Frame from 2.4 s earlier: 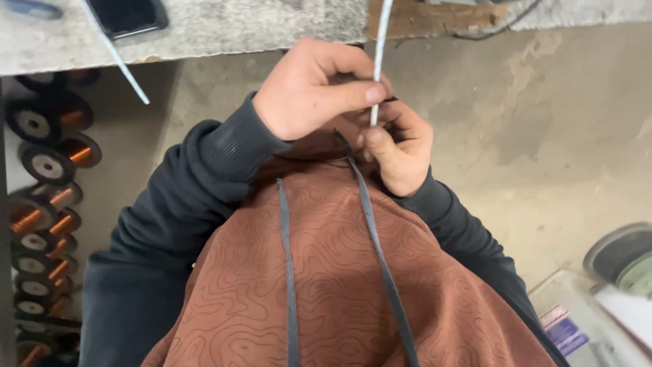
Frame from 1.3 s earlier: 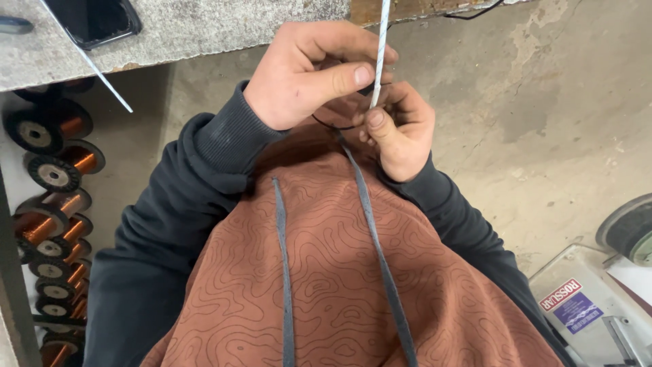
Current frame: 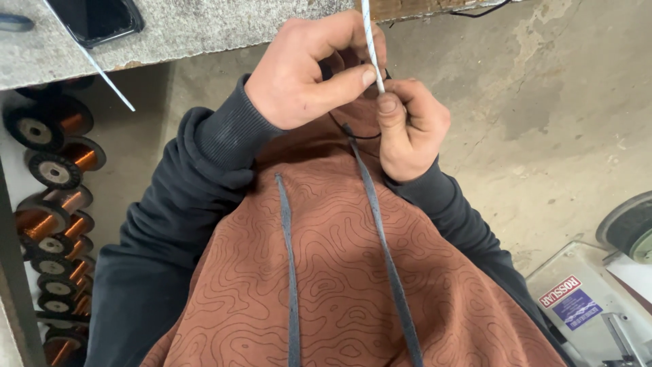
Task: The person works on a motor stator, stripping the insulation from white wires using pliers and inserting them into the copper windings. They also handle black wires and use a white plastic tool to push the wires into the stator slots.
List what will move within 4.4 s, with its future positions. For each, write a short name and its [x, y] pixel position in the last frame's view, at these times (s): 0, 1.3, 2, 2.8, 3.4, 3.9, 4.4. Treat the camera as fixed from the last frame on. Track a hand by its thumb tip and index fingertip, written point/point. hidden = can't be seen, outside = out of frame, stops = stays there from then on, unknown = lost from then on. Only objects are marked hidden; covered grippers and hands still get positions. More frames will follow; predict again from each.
white insulating sleeve: [370, 39] [373, 37] [364, 36] [353, 42] [366, 30] [375, 9] outside
black lead wire: [351, 135] [348, 136] [360, 132] [339, 120] [346, 142] [327, 127] [325, 116]
left hand: [368, 71]/[371, 64] [375, 72]/[383, 63] [376, 81]/[381, 70] [360, 62]/[372, 69] [350, 67]/[381, 43] [320, 148]/[320, 155] [320, 145]/[313, 155]
right hand: [382, 96]/[383, 93] [401, 89]/[381, 97] [391, 97]/[378, 89] [362, 112]/[354, 114] [373, 88]/[353, 78] [354, 82]/[337, 81] [365, 31]/[347, 42]

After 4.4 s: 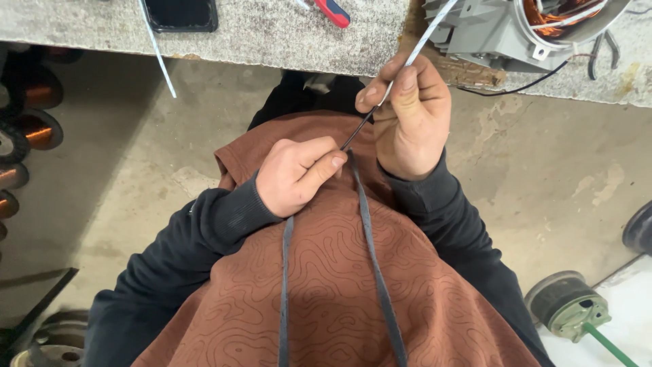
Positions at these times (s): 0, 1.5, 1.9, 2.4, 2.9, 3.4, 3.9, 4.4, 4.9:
white insulating sleeve: [423, 41] [409, 19] [432, 12] [441, 14] [465, 21] [458, 29] [457, 48] [454, 43] [501, 20]
black lead wire: [354, 134] [339, 108] [357, 90] hidden hidden hidden hidden hidden hidden
left hand: [342, 157]/[330, 166] [345, 122]/[360, 110] [354, 99]/[359, 119] [354, 110]/[362, 119] [366, 108]/[375, 121] [357, 114]/[361, 122] [368, 115]/[369, 123] [382, 78]/[384, 86] [394, 53]/[404, 51]
right hand: [413, 73]/[392, 77] [375, 89]/[349, 62] [378, 82]/[350, 89] [435, 37]/[397, 48] [462, 30]/[422, 51] [478, 22]/[432, 37] [519, 19]/[486, 29] [528, 73]/[523, 50] [585, 15]/outside

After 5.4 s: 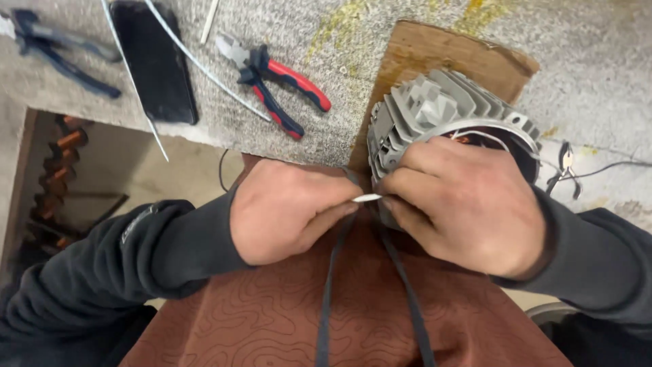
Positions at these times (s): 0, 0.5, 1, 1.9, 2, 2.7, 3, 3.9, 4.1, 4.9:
white insulating sleeve: [365, 198] [365, 204] [378, 201] [374, 213] [376, 213] [366, 218] [359, 211] [346, 214] [345, 212] [361, 203]
black lead wire: [222, 168] [240, 146] hidden hidden hidden hidden hidden hidden hidden hidden
left hand: [353, 210]/[353, 202] [328, 215]/[341, 202] [356, 218]/[346, 230] [352, 228]/[341, 237] [349, 227]/[339, 236] [326, 202]/[337, 187] [365, 200]/[362, 179] [318, 262]/[323, 215] [318, 255]/[321, 220] [310, 258]/[327, 229]
right hand: [393, 209]/[389, 191] [405, 261]/[407, 249] [378, 203]/[364, 212] [408, 220]/[373, 199] [421, 220]/[370, 186] [372, 252]/[362, 202] [353, 245]/[357, 216] [418, 298]/[420, 293] [375, 274]/[361, 242] [415, 172]/[386, 187]

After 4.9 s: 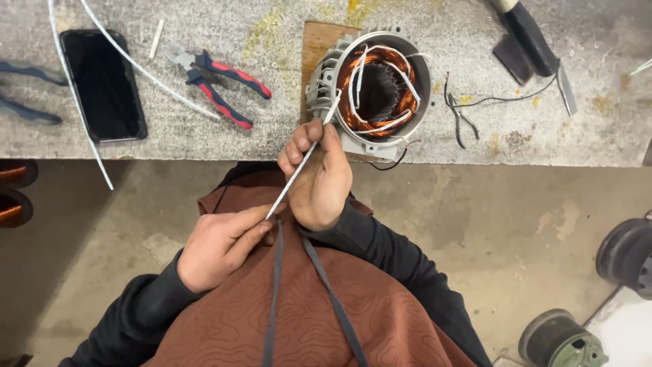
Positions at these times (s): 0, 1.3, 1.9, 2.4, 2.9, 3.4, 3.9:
white insulating sleeve: [303, 163] [308, 167] [372, 144] [356, 148] [366, 148] [362, 151] [348, 163]
black lead wire: hidden [251, 237] [349, 232] hidden hidden hidden [393, 243]
left hand: [267, 226]/[279, 204] [262, 188]/[275, 169] [343, 105]/[353, 87] [344, 130]/[359, 83] [343, 142]/[362, 98] [345, 127]/[343, 94] [325, 111]/[336, 84]
right hand: [331, 127]/[316, 140] [310, 179]/[292, 157] [376, 193]/[380, 168] [374, 194]/[375, 167] [401, 194]/[387, 173] [388, 202]/[378, 173] [379, 231]/[378, 223]

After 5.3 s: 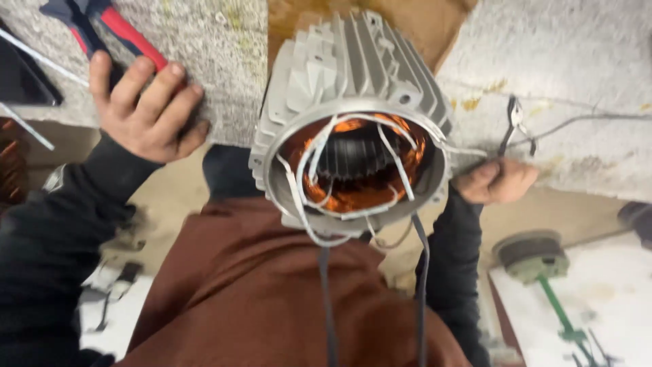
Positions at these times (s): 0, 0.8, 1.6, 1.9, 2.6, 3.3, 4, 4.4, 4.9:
red and blue cutting pliers: [104, 25] outside outside outside outside outside outside outside [130, 1]
left hand: [199, 118]/[190, 80] [176, 65]/[161, 21] [151, 76]/[124, 35] [112, 38]/outside [137, 20]/outside [157, 35]/[155, 21] [160, 59]/[142, 31] [179, 72]/[168, 49] [187, 93]/[178, 72]
right hand: [491, 155]/[493, 155] [477, 110]/[474, 111] [472, 104]/[476, 106] [467, 115]/[472, 118] [478, 143]/[476, 143] [490, 143]/[489, 139] [500, 119]/[500, 122] [496, 127]/[493, 131] [487, 137]/[487, 138]

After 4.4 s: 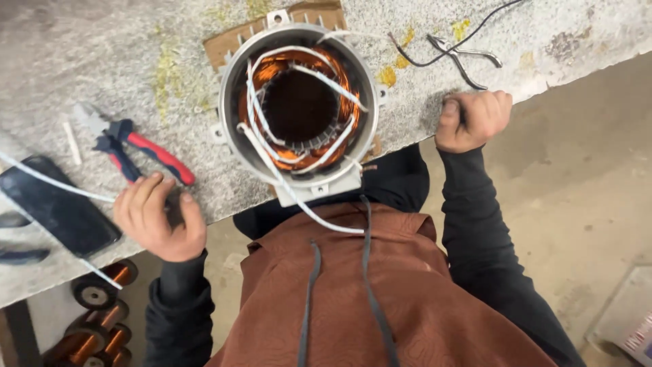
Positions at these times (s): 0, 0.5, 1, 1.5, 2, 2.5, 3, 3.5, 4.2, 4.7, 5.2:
black lead wire: [345, 145] [345, 145] [345, 145] [345, 145] [345, 145] [359, 141] [389, 119] [393, 117] [440, 155] [356, 141] [355, 127]
red and blue cutting pliers: [127, 145] [133, 164] [127, 163] [72, 106] [11, 187] stops
left hand: [184, 193]/[169, 181] [197, 207]/[184, 194] [191, 225]/[181, 214] [139, 176]/[131, 169] [303, 216]/[307, 197] [324, 194]/[323, 184] [320, 188]/[332, 170] [318, 190]/[347, 176] [306, 187]/[334, 174] [307, 193]/[329, 179] [314, 192]/[324, 171]
right hand: [449, 99]/[451, 103] [449, 110]/[452, 111] [430, 112]/[437, 105] [433, 101]/[431, 96] [360, 201]/[364, 186] [350, 194]/[359, 185] [397, 187]/[400, 172] [403, 198]/[402, 195] [525, 228]/[533, 211] [371, 253]/[353, 200] [343, 191]/[349, 179]

